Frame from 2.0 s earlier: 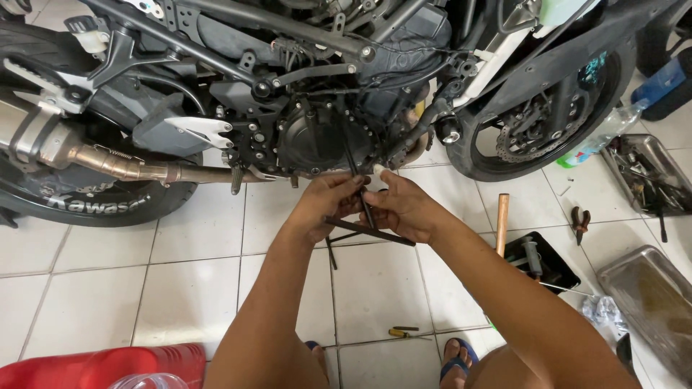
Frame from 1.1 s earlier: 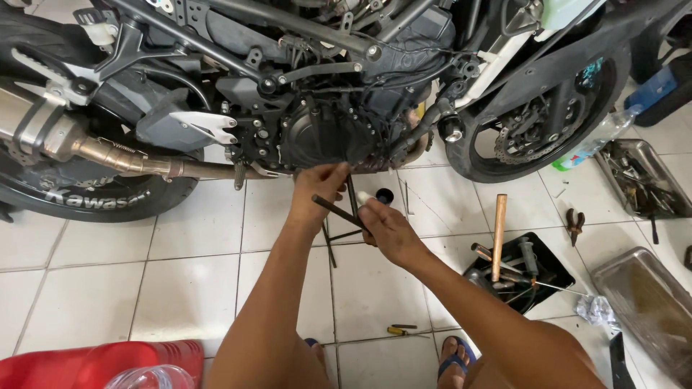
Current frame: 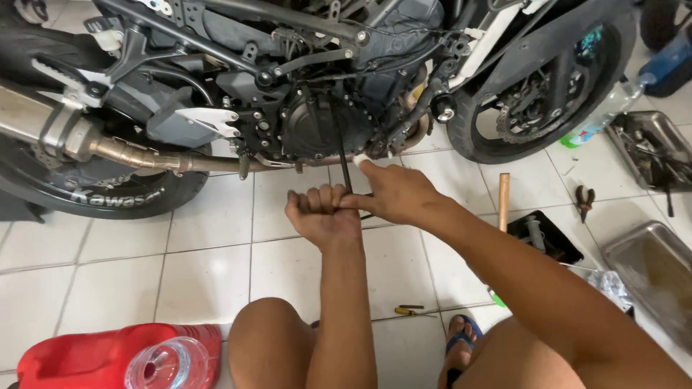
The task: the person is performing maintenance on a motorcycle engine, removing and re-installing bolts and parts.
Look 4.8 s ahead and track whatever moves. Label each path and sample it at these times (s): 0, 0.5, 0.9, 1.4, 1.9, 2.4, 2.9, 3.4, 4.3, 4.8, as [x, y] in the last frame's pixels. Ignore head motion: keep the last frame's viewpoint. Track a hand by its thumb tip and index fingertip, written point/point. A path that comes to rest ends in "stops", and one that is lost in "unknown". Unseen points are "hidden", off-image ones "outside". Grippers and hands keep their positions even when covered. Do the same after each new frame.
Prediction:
black T-handle socket wrench: [344, 164] [345, 181] [333, 162] [342, 150] [346, 155] [329, 147] [294, 146] [301, 144] [294, 136] [289, 146]
left hand: [295, 192]/[312, 215] [317, 190]/[313, 190] [346, 170]/[350, 173] [350, 159]/[357, 164] [350, 164]/[358, 170] [336, 167]/[353, 179] [305, 168]/[322, 184] [310, 166]/[327, 181] [278, 166]/[298, 163] [230, 168]/[263, 188]
right hand: [344, 204]/[368, 184] [350, 215]/[348, 167] [336, 192]/[338, 159] [340, 145]/[352, 143] [340, 147]/[352, 146] [368, 145]/[347, 155] [297, 197]/[313, 186] [310, 195]/[322, 192] [298, 176]/[301, 179] [291, 196]/[303, 195]

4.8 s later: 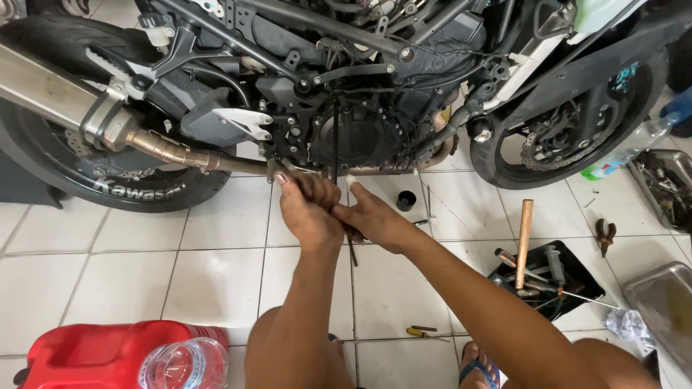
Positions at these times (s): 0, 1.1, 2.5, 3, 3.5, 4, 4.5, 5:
black T-handle socket wrench: [335, 155] [328, 166] [321, 173] [314, 180] [314, 182] [311, 168] [315, 182] [303, 191]
left hand: [278, 172]/[308, 194] [259, 203]/[278, 210] [258, 190]/[276, 213] [273, 177]/[285, 204] [260, 182]/[281, 210] [258, 218]/[268, 229] [253, 205]/[269, 220] [258, 196]/[276, 219]
right hand: [332, 204]/[341, 204] [360, 172]/[366, 161] [323, 177]/[328, 171] [330, 209]/[318, 223] [311, 222]/[321, 224] [300, 223]/[314, 194] [331, 199]/[344, 185] [316, 240]/[324, 212]

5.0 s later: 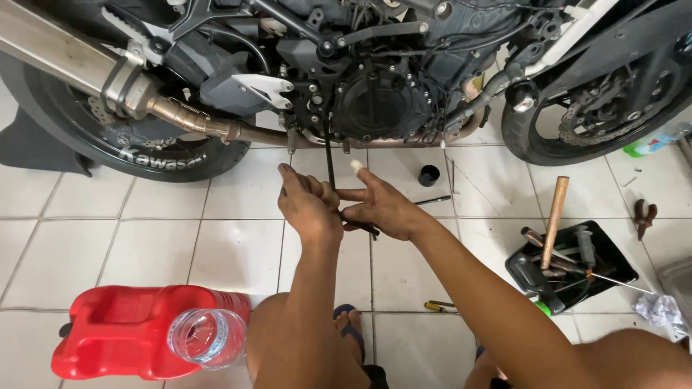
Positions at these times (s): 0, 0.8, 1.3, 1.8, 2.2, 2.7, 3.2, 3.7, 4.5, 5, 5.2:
black T-handle socket wrench: [329, 162] [337, 161] [336, 158] [332, 166] [332, 173] [326, 172] [331, 171] [333, 180] [341, 176] stops
left hand: [282, 167]/[301, 191] [301, 166]/[322, 192] [320, 159]/[341, 183] [293, 162]/[317, 194] [274, 182]/[298, 203] [271, 211]/[282, 212] [302, 199]/[307, 187] [318, 216]/[309, 199] [361, 218]/[374, 221] [353, 217]/[366, 216] [335, 215]/[342, 204]
right hand: [341, 214]/[349, 185] [351, 216]/[350, 177] [350, 211]/[346, 193] [334, 216]/[329, 225] [330, 217]/[334, 226] [338, 216]/[347, 185] [336, 210]/[349, 188] [330, 200]/[350, 173] [361, 192]/[363, 193] [348, 194]/[364, 193] [338, 198]/[364, 192]

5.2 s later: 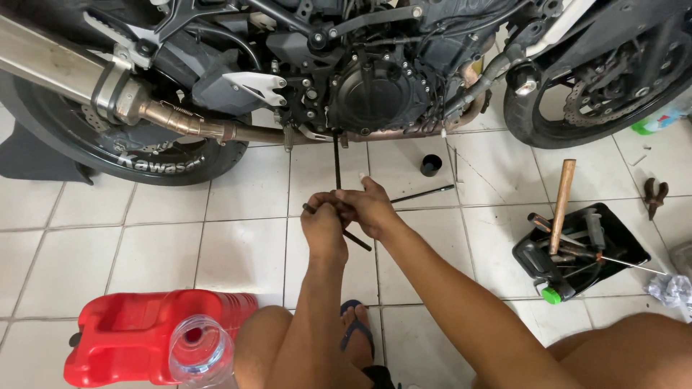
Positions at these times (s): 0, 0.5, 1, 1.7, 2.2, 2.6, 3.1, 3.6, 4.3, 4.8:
black T-handle socket wrench: [337, 175] [334, 178] [336, 181] [330, 188] [332, 186] [337, 188] [375, 189] [365, 187] [368, 182] [359, 179]
left hand: [334, 211]/[341, 200] [324, 213]/[328, 202] [299, 198]/[322, 211] [281, 212]/[300, 220] [283, 207]/[304, 215] [289, 207]/[313, 221] [332, 208]/[355, 223] [326, 205]/[347, 217] [329, 201]/[351, 213] [349, 189]/[369, 206]
right hand: [337, 194]/[364, 186] [331, 203]/[339, 207] [335, 227]/[333, 220] [318, 230]/[341, 214] [327, 228]/[346, 204] [334, 234]/[353, 200] [372, 242]/[383, 221] [365, 234]/[376, 213] [367, 232]/[377, 210] [372, 228]/[380, 208]

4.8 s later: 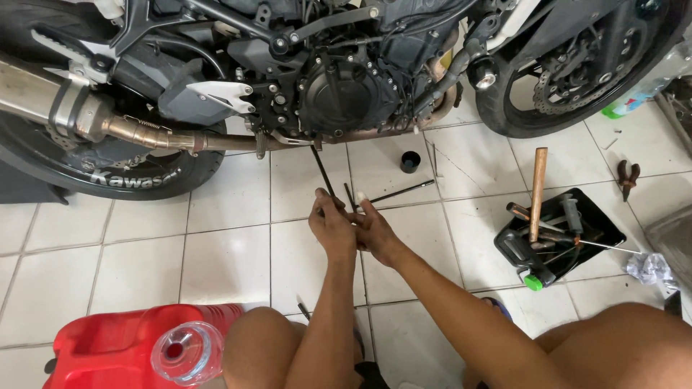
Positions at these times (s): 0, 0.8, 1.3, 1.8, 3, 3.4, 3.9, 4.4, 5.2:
black T-handle socket wrench: [328, 182] [340, 180] [341, 179] [339, 179] [335, 200] [366, 194] [417, 218] [417, 211] [415, 210]
left hand: [317, 192]/[338, 207] [323, 198]/[344, 213] [323, 197]/[344, 212] [343, 193]/[358, 216] [314, 208]/[332, 228] [406, 229]/[403, 248] [386, 223]/[389, 206] [399, 216]/[397, 209] [386, 222]/[386, 220]
right hand: [345, 229]/[353, 208] [346, 235]/[357, 212] [347, 233]/[356, 208] [347, 233]/[354, 212] [344, 236]/[358, 212] [385, 218]/[381, 215] [445, 226]/[440, 203] [449, 211]/[438, 206] [448, 206]/[433, 199]

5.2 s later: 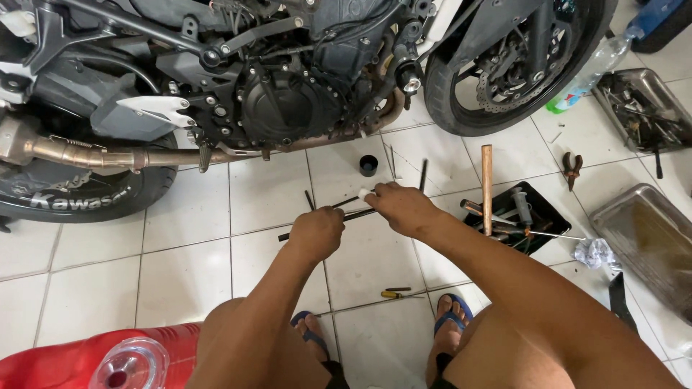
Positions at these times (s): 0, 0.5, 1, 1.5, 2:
black T-handle socket wrench: [359, 215] [356, 211] [409, 209] [576, 260] [620, 216]
left hand: [332, 229]/[332, 227] [341, 226]/[337, 216] [401, 217]/[392, 214] [544, 269]/[528, 273] [630, 224]/[624, 241]
right hand: [389, 209]/[375, 204] [393, 203]/[380, 199] [440, 204]/[425, 194] outside outside

